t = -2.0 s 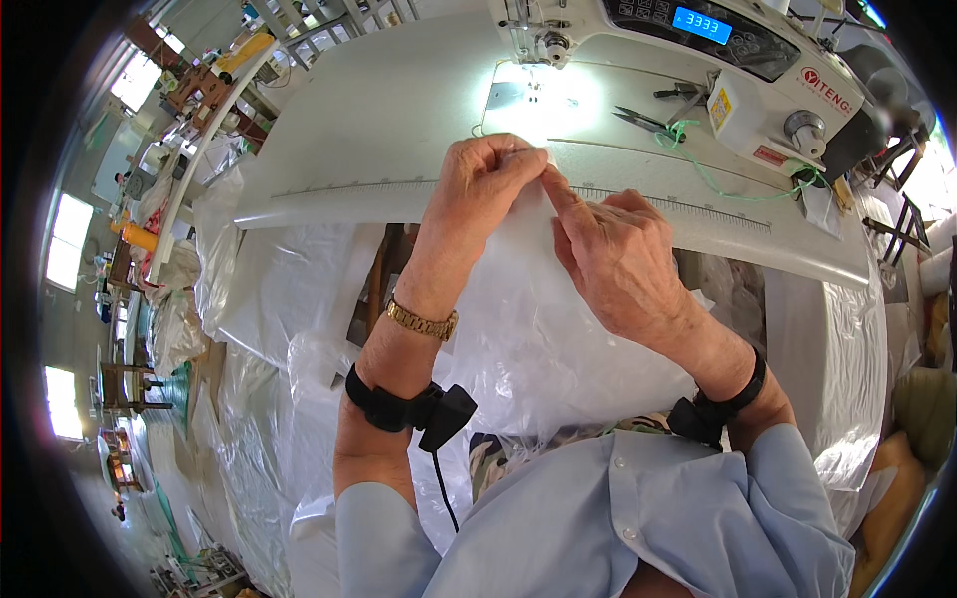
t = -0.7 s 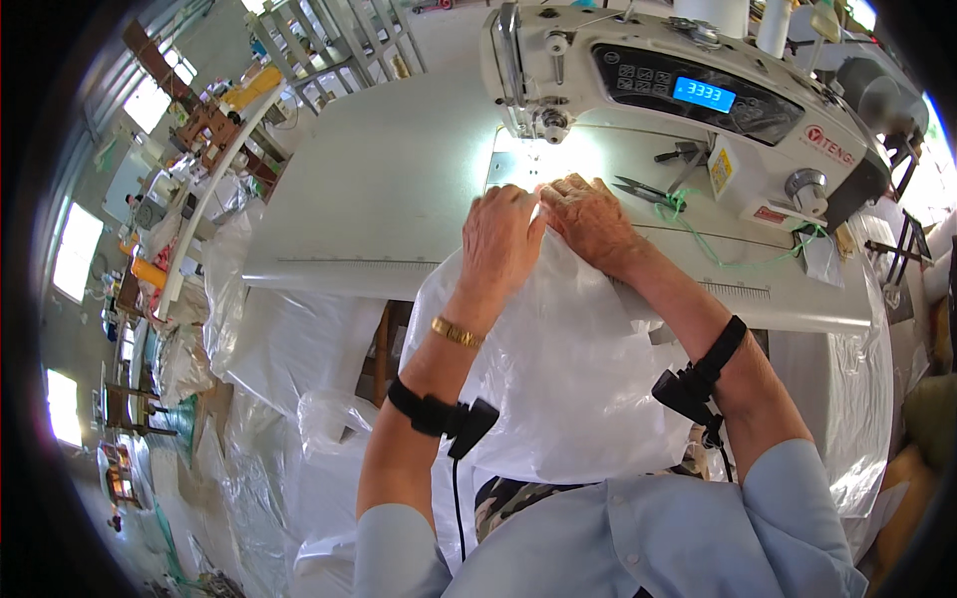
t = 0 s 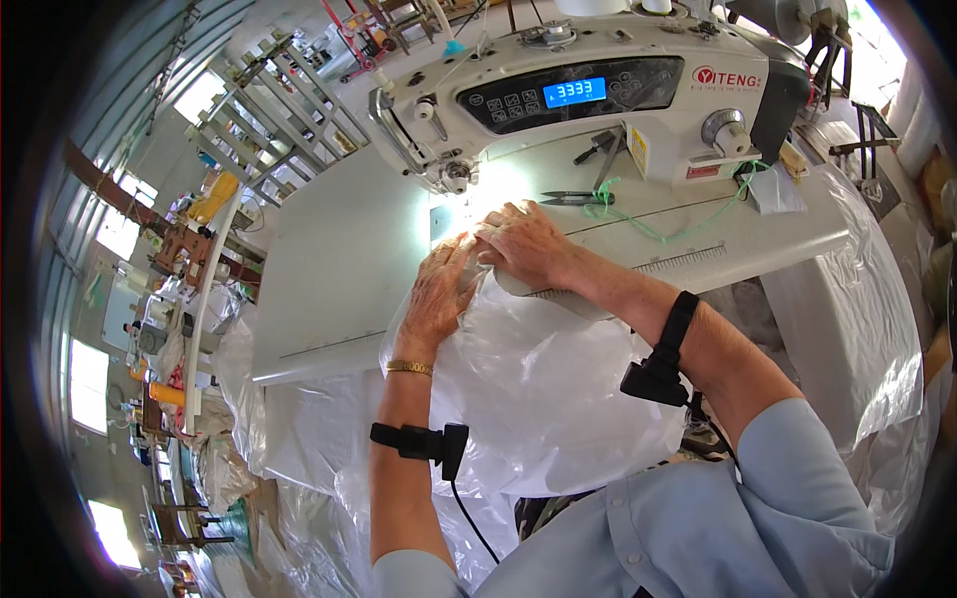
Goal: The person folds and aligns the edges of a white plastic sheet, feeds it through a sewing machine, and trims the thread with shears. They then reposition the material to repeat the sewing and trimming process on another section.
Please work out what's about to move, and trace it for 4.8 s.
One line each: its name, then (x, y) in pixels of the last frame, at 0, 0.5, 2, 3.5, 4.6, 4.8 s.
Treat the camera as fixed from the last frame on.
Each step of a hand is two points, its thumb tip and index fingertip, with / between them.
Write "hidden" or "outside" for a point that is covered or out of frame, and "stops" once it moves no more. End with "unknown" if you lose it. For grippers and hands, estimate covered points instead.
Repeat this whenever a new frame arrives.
translucent white plastic sheet: (535, 381) (531, 383) (529, 372) (489, 411) (481, 391) (484, 410)
left hand: (487, 277)/(472, 236) (489, 276)/(473, 237) (474, 256)/(465, 228) (359, 519)/(346, 503) outside outside
right hand: (486, 258)/(486, 237) (487, 259)/(482, 232) (489, 238)/(488, 226) (528, 374)/(519, 320) (544, 414)/(545, 407) (541, 443)/(547, 436)

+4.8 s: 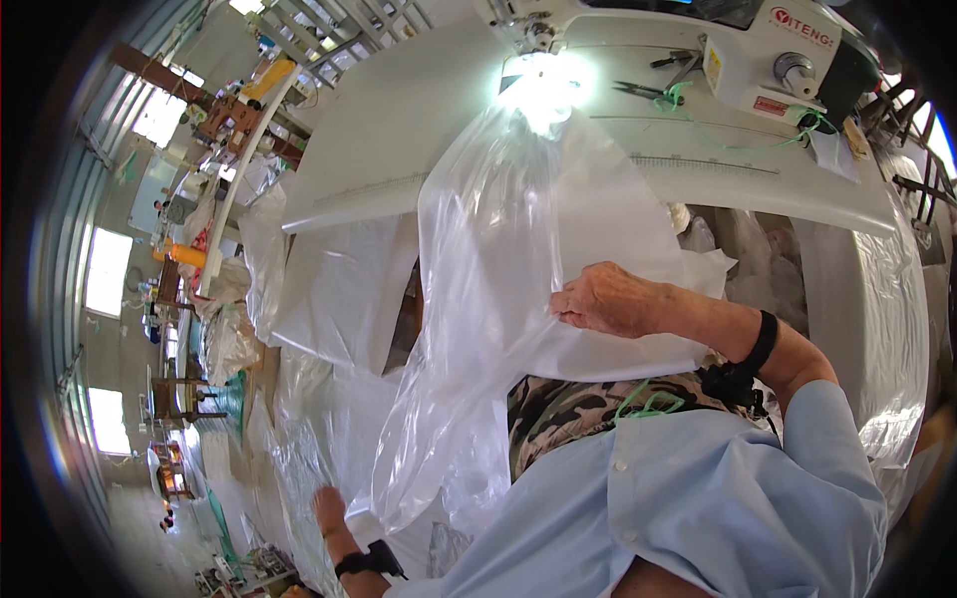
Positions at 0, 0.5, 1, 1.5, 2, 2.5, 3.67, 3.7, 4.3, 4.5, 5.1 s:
translucent white plastic sheet: (516, 269) (552, 262) (528, 272) (526, 276) (533, 272) (528, 294) (422, 251) (428, 250) (479, 298) (489, 294) (499, 231)
left hand: (333, 494)/(334, 495) (544, 336)/(549, 279) (532, 317)/(541, 316) (512, 324)/(521, 331) (547, 331)/(551, 335) (576, 341)/(572, 344) (435, 336)/(434, 334) (441, 346)/(439, 345) (541, 365)/(543, 348) (534, 371)/(529, 333) (523, 294)/(534, 281)
right hand: (566, 318)/(572, 313) (560, 424)/(556, 412) (561, 297)/(557, 287) (568, 316)/(567, 326) (655, 252)/(658, 245) (593, 378)/(615, 370) (394, 309)/(388, 302) (399, 313)/(394, 306) (537, 154)/(540, 130) (536, 147)/(544, 120) (529, 151)/(541, 114)

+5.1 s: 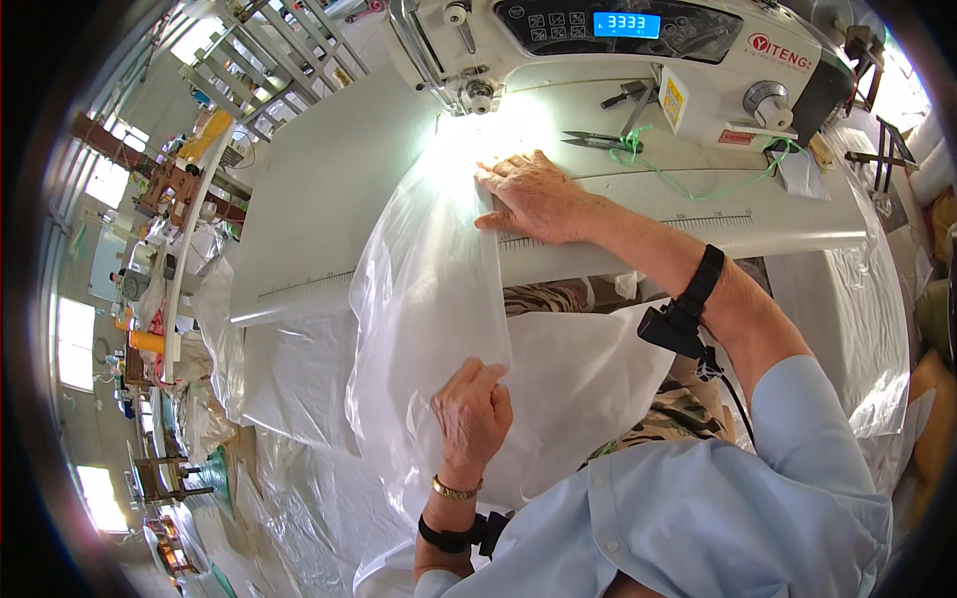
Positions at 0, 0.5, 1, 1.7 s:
translucent white plastic sheet: (456, 321) (473, 314) (482, 298) (481, 336)
left hand: (492, 385)/(501, 370) (468, 251)/(463, 263) (507, 297)/(456, 241) (515, 403)/(508, 389)
right hand: (476, 226)/(484, 176) (473, 231)/(480, 173) (507, 190)/(476, 160) (529, 402)/(526, 400)

